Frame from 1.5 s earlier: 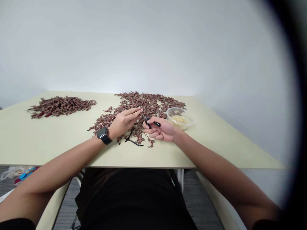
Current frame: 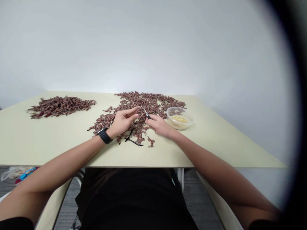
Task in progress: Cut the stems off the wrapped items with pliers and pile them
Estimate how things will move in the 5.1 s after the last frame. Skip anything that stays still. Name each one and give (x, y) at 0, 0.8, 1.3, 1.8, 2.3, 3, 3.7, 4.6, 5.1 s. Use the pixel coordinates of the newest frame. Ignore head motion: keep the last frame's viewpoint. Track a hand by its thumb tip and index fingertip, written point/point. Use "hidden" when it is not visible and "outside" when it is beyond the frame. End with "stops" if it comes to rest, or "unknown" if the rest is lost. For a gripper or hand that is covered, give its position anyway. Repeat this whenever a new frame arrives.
black-handled pliers: (148, 116) (144, 119) (147, 118) (146, 121) (150, 124) (146, 121) (149, 124) (146, 121) (151, 124)
left hand: (139, 116)/(140, 108) (141, 118)/(141, 110) (140, 117)/(141, 110) (141, 117)/(143, 112) stops

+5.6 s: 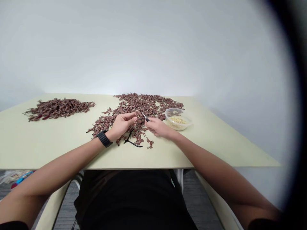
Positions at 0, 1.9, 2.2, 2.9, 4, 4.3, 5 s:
black-handled pliers: (146, 118) (145, 122) (145, 122) (146, 125) (151, 131) stops
small brown figurine: (136, 116) hidden (89, 97) stops
small brown figurine: hidden hidden (104, 111) (103, 108) (115, 107) (120, 109) (105, 98)
left hand: (139, 118)/(140, 113) (95, 105)/(88, 96) (107, 110)/(104, 109) (106, 110)/(104, 108) (117, 108)/(116, 110) (123, 109)/(123, 112) (108, 99)/(107, 103)
right hand: (146, 125)/(148, 127) (144, 127)/(146, 129) (144, 128)/(145, 129) (144, 129)/(147, 125) (173, 117)/(172, 118) (173, 120)/(172, 121) (173, 112)/(174, 115)

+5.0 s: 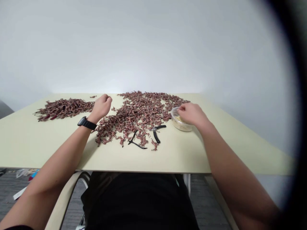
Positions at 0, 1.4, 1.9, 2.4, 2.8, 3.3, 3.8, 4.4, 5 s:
small brown figurine: (108, 98) (114, 105) (114, 106) (114, 106) (113, 108) (110, 108) (115, 104) stops
left hand: (111, 99)/(111, 102) (118, 105)/(114, 107) (118, 105)/(115, 107) (116, 105)/(114, 107) (115, 107)/(113, 108) (114, 107)/(115, 106) (118, 103)/(119, 104) (119, 97)/(120, 94) (114, 101)/(109, 102)

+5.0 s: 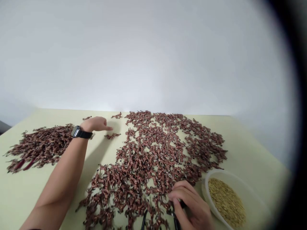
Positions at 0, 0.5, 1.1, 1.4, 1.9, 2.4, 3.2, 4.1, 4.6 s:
small brown figurine: (112, 136) (114, 127) (116, 117) hidden hidden hidden hidden hidden hidden

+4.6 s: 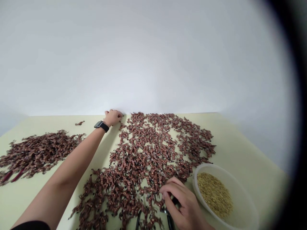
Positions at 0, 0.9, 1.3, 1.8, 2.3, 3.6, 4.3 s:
left hand: (121, 118)/(123, 118) (122, 119)/(124, 117) (127, 121)/(125, 119) (133, 122)/(129, 122) (129, 118)/(131, 114) (128, 120)/(129, 119) (129, 119)/(130, 119)

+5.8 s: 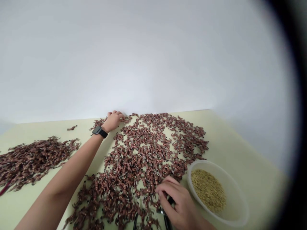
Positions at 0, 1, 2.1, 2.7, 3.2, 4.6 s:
left hand: (123, 120)/(125, 121) (119, 118)/(123, 114) (131, 117)/(132, 116) (128, 121)/(136, 117) (135, 122)/(134, 122) (111, 113)/(108, 112)

